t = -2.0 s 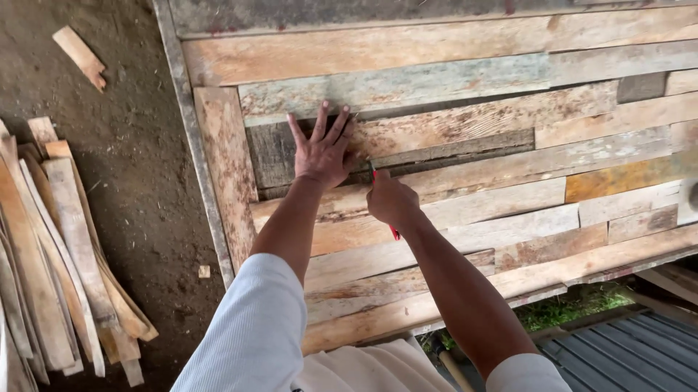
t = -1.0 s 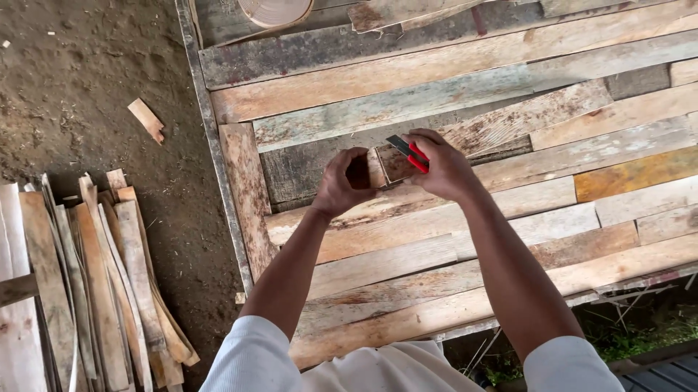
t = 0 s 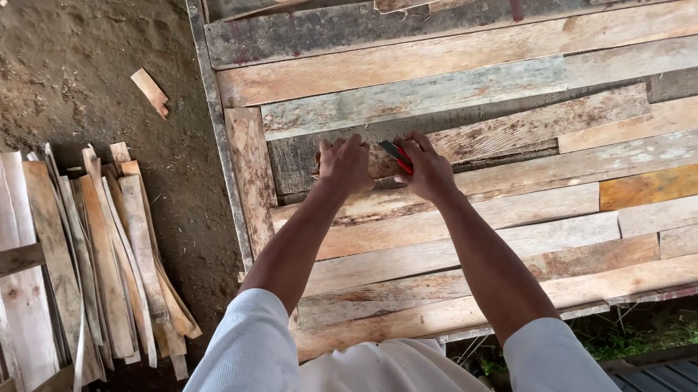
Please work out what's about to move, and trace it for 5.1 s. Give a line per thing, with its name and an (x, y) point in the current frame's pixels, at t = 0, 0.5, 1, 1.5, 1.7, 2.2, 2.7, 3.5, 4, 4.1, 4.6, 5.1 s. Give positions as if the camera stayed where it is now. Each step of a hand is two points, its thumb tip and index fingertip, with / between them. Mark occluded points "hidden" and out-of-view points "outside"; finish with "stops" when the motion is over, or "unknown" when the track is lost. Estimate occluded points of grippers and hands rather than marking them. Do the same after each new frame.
red utility knife: (401, 159) (398, 158) (401, 161) (412, 159) (396, 149) (385, 94) (399, 96) (382, 164) stops
long brown-speckled veneer strip: (513, 130) (508, 129) (502, 130) (511, 133) (506, 128) (504, 124) (504, 124) (492, 126) (490, 126) (492, 125) (492, 121) (487, 127)
short jagged brown veneer piece: (344, 164) (341, 165) (332, 166) (299, 150) (319, 144) (334, 68) (328, 28) stops
left hand: (364, 179)/(363, 156) (355, 180)/(357, 146) (335, 171)/(359, 149) (313, 166)/(320, 132) (337, 164)/(335, 129) (340, 139)/(318, 92) (327, 145)/(325, 117) (389, 145)/(401, 86) (386, 144)/(398, 76) stops
right hand: (396, 180)/(396, 143) (393, 180)/(393, 143) (402, 180)/(393, 148) (409, 176)/(406, 143) (376, 172)/(391, 133) (365, 77)/(374, 76) (391, 67)/(394, 76) (381, 174)/(385, 169) (377, 170)/(384, 166) (378, 169)/(385, 165) (378, 167)/(386, 163) (376, 172)/(382, 168)

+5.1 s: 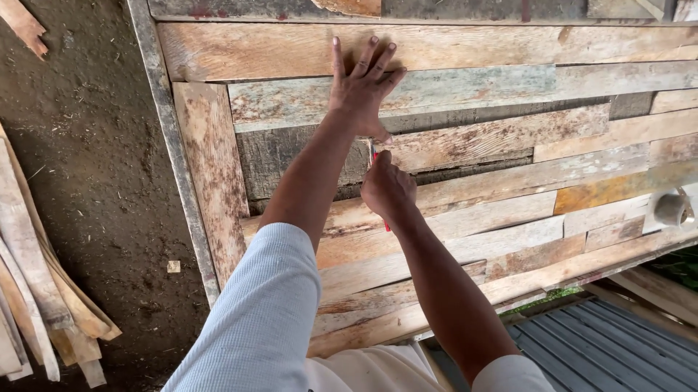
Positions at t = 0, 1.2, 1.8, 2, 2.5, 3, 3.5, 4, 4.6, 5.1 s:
red utility knife: (375, 163) (374, 164) (378, 166) (379, 187) (409, 187) (426, 153) (422, 153) (421, 144) (364, 159) (436, 148)
long brown-speckled veneer strip: (496, 138) (497, 138) (496, 138) (497, 139) (507, 141) (514, 140) (516, 141) (510, 136) (474, 143) (463, 141)
left hand: (388, 144)/(408, 67) (389, 144)/(408, 67) (388, 144)/(408, 66) (388, 144)/(408, 67) (398, 125)/(395, 91) (371, 170)/(374, 143) (374, 165)/(372, 167) (347, 116)/(345, 122) (346, 160)/(332, 117) (349, 181)/(357, 141)
right hand: (373, 177)/(379, 171) (376, 180)/(380, 174) (373, 177)/(381, 177) (377, 200)/(381, 199) (393, 188)/(408, 184) (421, 180)/(426, 129) (421, 175)/(417, 137) (418, 164)/(414, 124) (359, 182)/(356, 142) (437, 167)/(431, 125)

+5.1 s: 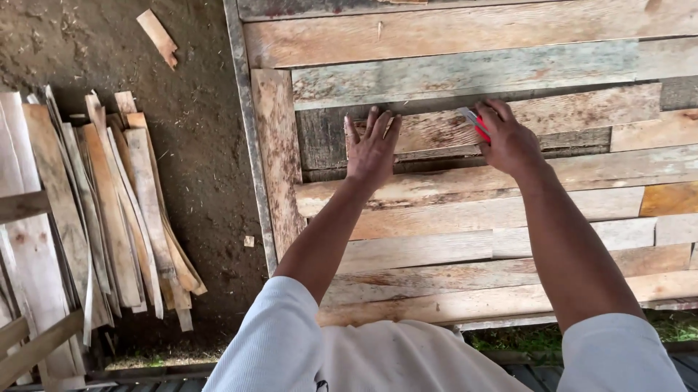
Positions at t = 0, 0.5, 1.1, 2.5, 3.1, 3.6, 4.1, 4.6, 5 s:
red utility knife: (480, 127) (445, 146) (438, 145) (439, 149) (442, 148) (446, 147) (450, 146) (449, 146) (473, 167)
long brown-speckled veneer strip: (507, 119) (476, 142) (463, 146) (459, 144) (457, 145) (457, 147) (458, 147) (457, 146) (452, 146)
left hand: (391, 159)/(399, 119) (358, 174)/(361, 132) (350, 176)/(352, 134) (356, 178)/(360, 140) (353, 174)/(358, 140) (359, 171)/(358, 144) (372, 181)/(366, 149) stops
right hand: (481, 148)/(475, 105) (445, 166)/(441, 131) (433, 170)/(433, 130) (439, 168)/(436, 136) (444, 161)/(439, 130) (442, 160)/(444, 130) (445, 160)/(449, 130) (445, 159)/(449, 129) (462, 176)/(477, 145)

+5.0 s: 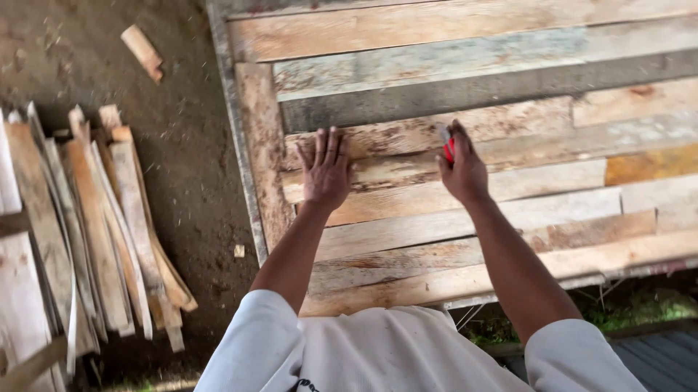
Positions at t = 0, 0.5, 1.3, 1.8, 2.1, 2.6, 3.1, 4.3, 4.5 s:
red utility knife: (449, 148) (498, 233) outside (697, 135) outside (684, 138) (541, 173) (351, 192) (352, 193)
left hand: (354, 164)/(347, 133) (413, 205)/(419, 170) (597, 176)/(608, 140) (595, 161)/(607, 134) (597, 157)/(608, 133) (605, 169)/(606, 139) (507, 196)/(496, 167) (300, 194)/(290, 172) (297, 192)/(290, 172)
right hand: (440, 157)/(451, 127) (486, 240)/(506, 218) (691, 159)/outside (689, 143)/outside (694, 141)/outside (675, 150)/(692, 130) (538, 189)/(542, 165) (352, 203)/(347, 182) (353, 202)/(348, 183)

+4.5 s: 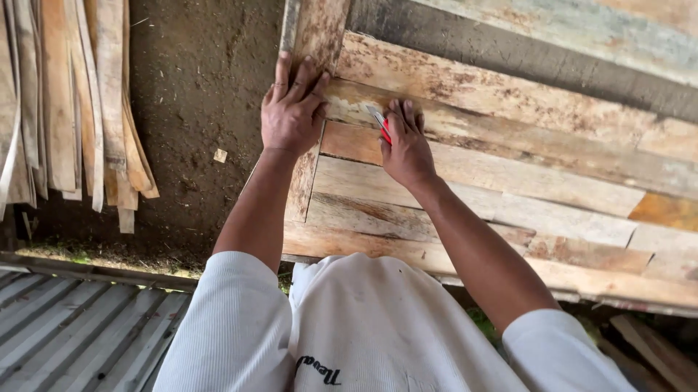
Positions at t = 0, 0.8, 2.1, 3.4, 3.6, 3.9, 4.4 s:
red utility knife: (385, 130) (334, 98) (325, 87) (318, 122) (317, 126) (316, 132) (316, 132)
left hand: (328, 103)/(330, 74) (321, 101)/(322, 72) (319, 96)/(320, 67) (309, 97)/(323, 68) stops
right hand: (382, 140)/(386, 116) (325, 103)/(332, 106) (313, 102)/(325, 101) (313, 135)/(319, 132) (313, 139)/(319, 136) (310, 147)/(317, 146) (305, 138)/(318, 143)

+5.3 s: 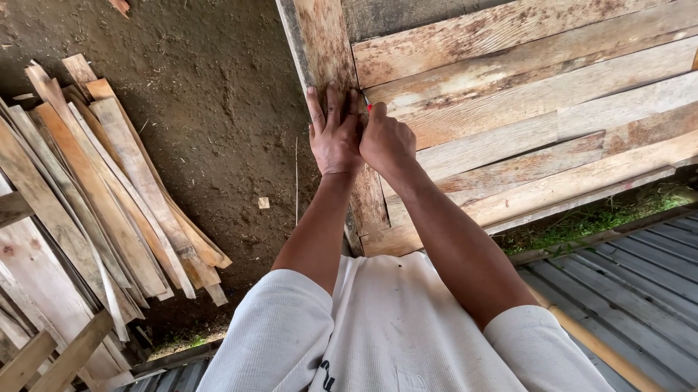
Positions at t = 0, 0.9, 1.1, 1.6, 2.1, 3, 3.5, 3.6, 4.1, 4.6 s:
red utility knife: (370, 109) (372, 118) (372, 118) (376, 139) (382, 165) (375, 113) (376, 118) (375, 120) (377, 137) (387, 179)
right hand: (370, 127)/(375, 122) (374, 130)/(376, 127) (370, 131)/(377, 130) (374, 155)/(381, 150) (376, 174)/(386, 169) (371, 123)/(378, 122) (371, 131)/(378, 131) (371, 134)/(378, 133) (371, 149)/(378, 148) (378, 172)/(383, 167)

